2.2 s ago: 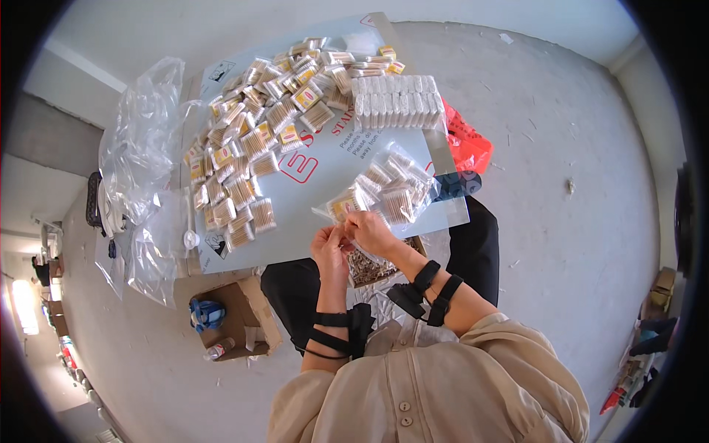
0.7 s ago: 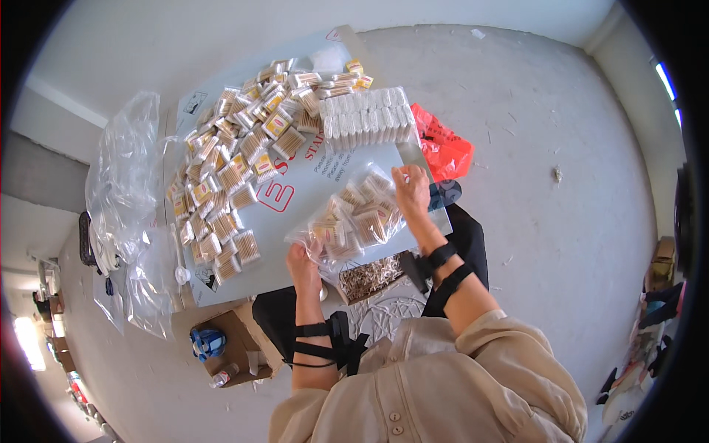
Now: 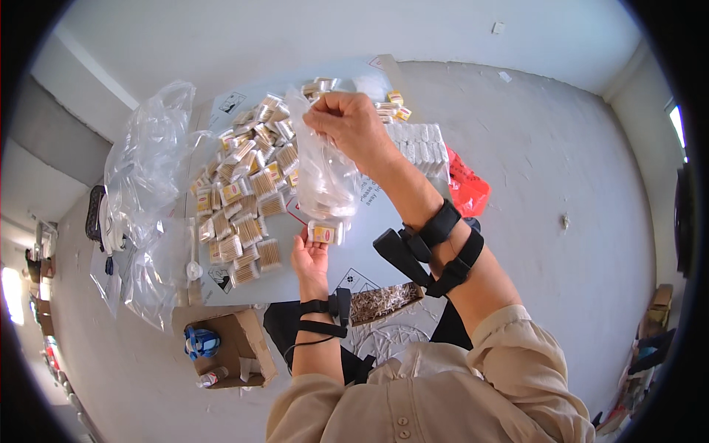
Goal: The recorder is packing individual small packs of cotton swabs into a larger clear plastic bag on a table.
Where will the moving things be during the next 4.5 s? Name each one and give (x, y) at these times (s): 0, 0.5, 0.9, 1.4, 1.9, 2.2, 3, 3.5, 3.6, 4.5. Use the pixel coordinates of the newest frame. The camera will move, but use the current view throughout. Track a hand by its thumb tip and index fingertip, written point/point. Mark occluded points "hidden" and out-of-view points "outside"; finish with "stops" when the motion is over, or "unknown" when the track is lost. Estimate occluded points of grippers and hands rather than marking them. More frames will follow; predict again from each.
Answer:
clear plastic zip bag: (326, 166) (339, 96) (381, 219) (414, 255) (411, 272) (401, 247) (420, 236) (404, 223) (405, 226) (357, 269)
small cotton swab pack: hidden hidden hidden (348, 209) (348, 209) (348, 209) (335, 216) (376, 271) (372, 272) (362, 249)
left hand: (296, 230)/(307, 225) (326, 220)/(296, 213) (303, 208)/(302, 203) (388, 265)/(379, 238) (391, 270)/(383, 253) (354, 252)/(349, 246) (337, 221)/(326, 219) (371, 274)/(365, 256) (370, 278)/(365, 261) (358, 252)/(351, 247)
right hand: (304, 121)/(310, 127) (406, 56)/(397, 53) (444, 204)/(436, 203) (403, 237)/(404, 239) (394, 267)/(396, 275) (416, 252)/(425, 257) (405, 254)/(415, 259) (400, 254)/(407, 256) (387, 270)/(394, 267) (377, 293)/(380, 304)

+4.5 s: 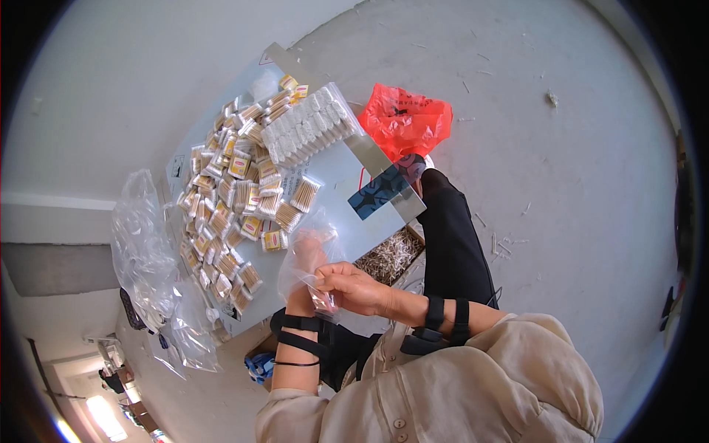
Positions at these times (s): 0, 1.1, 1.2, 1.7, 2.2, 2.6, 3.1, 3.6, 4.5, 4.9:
clear plastic zip bag: (311, 261) (322, 256) (319, 257) (325, 249) (318, 241) (318, 242) (316, 239) (318, 243) (321, 247) (324, 235)
small cotton swab pack: (319, 237) (344, 246) (342, 247) (318, 244) (309, 240) hidden hidden hidden hidden hidden
small cotton swab pack: (305, 194) (305, 194) (305, 194) (305, 194) (285, 196) (296, 249) (315, 243) (328, 238) (337, 225) (337, 220)
left hand: (320, 241)/(315, 237) (340, 247)/(335, 241) (336, 248)/(330, 241) (277, 236)/(278, 234) (290, 203)/(283, 200) (288, 262)/(288, 247) (334, 245)/(327, 245) (322, 253)/(312, 248) (333, 240)/(331, 224) (341, 249)/(339, 224)
right hand: (317, 284)/(322, 293) (316, 288)/(323, 289) (316, 291)/(321, 289) (343, 246)/(353, 257) (338, 240)/(345, 252) (334, 237)/(344, 248) (321, 257)/(333, 260) (296, 285)/(308, 281) (293, 303)/(304, 296) (300, 264)/(311, 266)

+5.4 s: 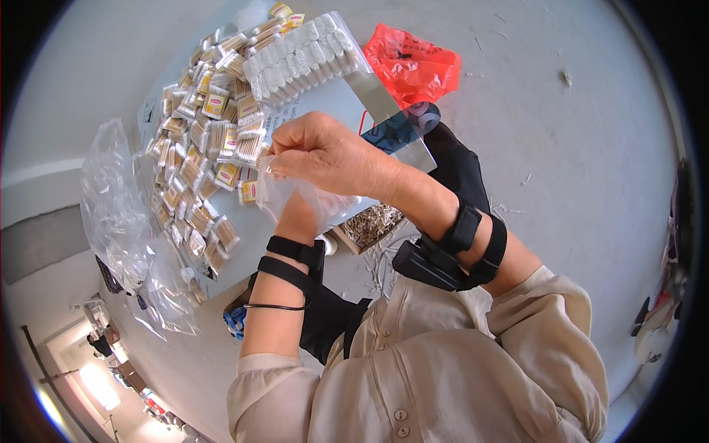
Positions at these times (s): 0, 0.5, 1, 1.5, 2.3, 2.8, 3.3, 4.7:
clear plastic zip bag: (305, 194) (312, 190) (316, 190) (314, 176) (314, 174) (317, 166) (309, 173) (334, 155)
left hand: (340, 212)/(334, 181) (352, 170)/(345, 138) (347, 180)/(340, 148) (344, 191)/(340, 156) (349, 174)/(344, 161) (243, 183)/(249, 194) (254, 180)/(250, 190) (345, 173)/(344, 171)
right hand: (275, 164)/(291, 166) (284, 155)/(303, 157) (281, 155)/(296, 159) (309, 252)/(340, 239) (330, 199)/(344, 193) (348, 187)/(367, 180) (343, 195)/(358, 191) (337, 207)/(344, 204)

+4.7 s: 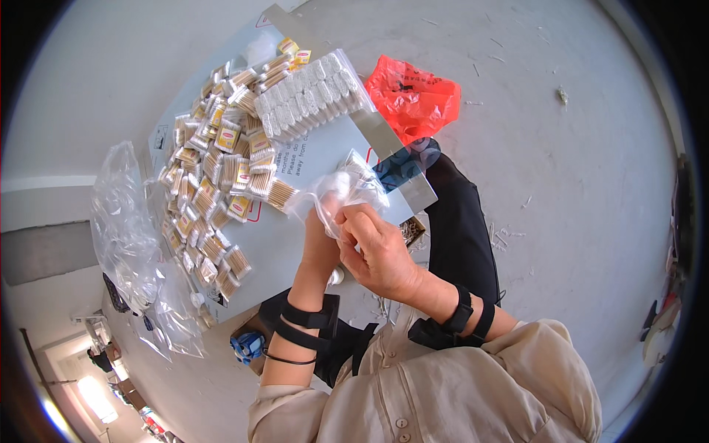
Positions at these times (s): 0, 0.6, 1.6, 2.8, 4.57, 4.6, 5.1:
small cotton swab pack: (281, 196) (281, 196) (259, 216) hidden hidden hidden hidden
left hand: (351, 208)/(350, 206) (354, 186)/(349, 187) (262, 221)/(231, 189) unknown
right hand: (345, 242)/(351, 239) (348, 258)/(362, 255) (369, 214)/(380, 207) (330, 252)/(301, 216) (381, 220)/(348, 172) (382, 219)/(350, 171) (383, 222)/(357, 176)

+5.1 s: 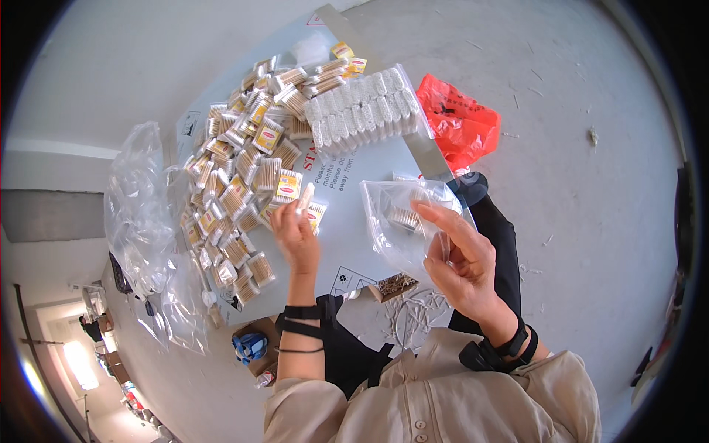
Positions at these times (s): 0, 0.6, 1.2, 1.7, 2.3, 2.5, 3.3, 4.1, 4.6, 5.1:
clear plastic zip bag: (407, 219) (422, 213) (418, 208) (406, 216) (421, 215) (426, 213) (433, 216) (410, 218) (418, 218) (425, 218)
small cotton swab pack: (305, 200) (408, 216) (413, 204) (429, 201) (439, 206) hidden hidden hidden hidden hidden
small cotton swab pack: (315, 216) (315, 216) (315, 216) (301, 215) (381, 217) (423, 218) (441, 215) (420, 217) (430, 220) (436, 222)
small cotton swab pack: hidden (302, 246) (302, 246) (302, 246) (302, 246) (302, 246) (302, 246) (303, 245) (298, 230) (331, 252)
left hand: (306, 214)/(299, 202) (404, 238)/(405, 219) (393, 218)/(393, 203) (309, 227)/(295, 211) (388, 247)/(381, 235) (410, 228)/(409, 206) (443, 218)/(439, 209) (303, 248)/(290, 240) (299, 243)/(290, 227) (325, 258)/(315, 261)
right hand: (438, 260)/(425, 213) (425, 267)/(404, 225) (415, 271)/(390, 232) (414, 278)/(392, 240) (409, 267)/(396, 224) (402, 272)/(393, 224) (399, 276)/(385, 228) (445, 253)/(425, 208) stops

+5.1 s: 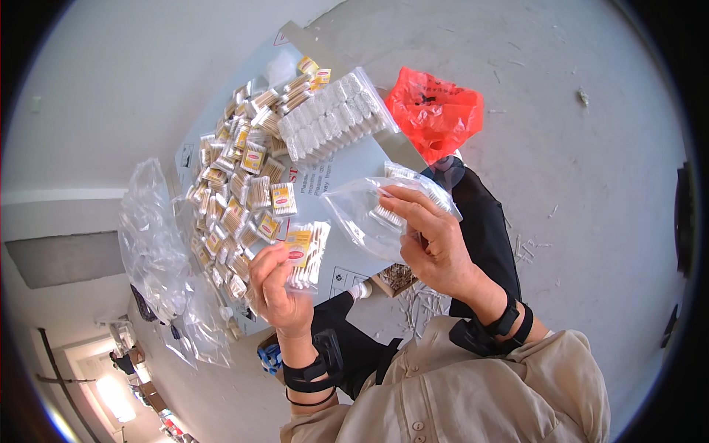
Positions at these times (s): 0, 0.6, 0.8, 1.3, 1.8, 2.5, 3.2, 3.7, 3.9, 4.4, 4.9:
clear plastic zip bag: (385, 210) (395, 200) (395, 200) (394, 199) (380, 199) (376, 203) (401, 194) (406, 198) (408, 198) (418, 190) (386, 213)
small cotton swab pack: (305, 254) (368, 223) (371, 227) (390, 222) (386, 215) (381, 202) hidden hidden hidden hidden hidden
small cotton swab pack: (284, 198) (284, 198) (284, 198) (284, 198) (284, 198) (294, 201) (349, 200) (409, 200) (411, 200) (430, 189) (396, 199)
left hand: (303, 260)/(290, 263) (352, 230)/(350, 222) (351, 237)/(351, 230) (387, 220)/(388, 209) (398, 194)/(400, 190) (294, 201)/(283, 205) (404, 239)/(402, 224) (428, 224)/(432, 202) (416, 217)/(420, 196) (375, 243)/(374, 218) (404, 244)/(359, 208)
right hand: (416, 240)/(386, 203) (420, 235)/(393, 194) (421, 236)/(393, 194) (419, 237)/(387, 203) (419, 240)/(389, 203) (425, 233)/(396, 192) (411, 235)/(378, 193) (389, 248)/(364, 199) (386, 248)/(364, 197) (391, 240)/(376, 183) (443, 165)/(424, 143)

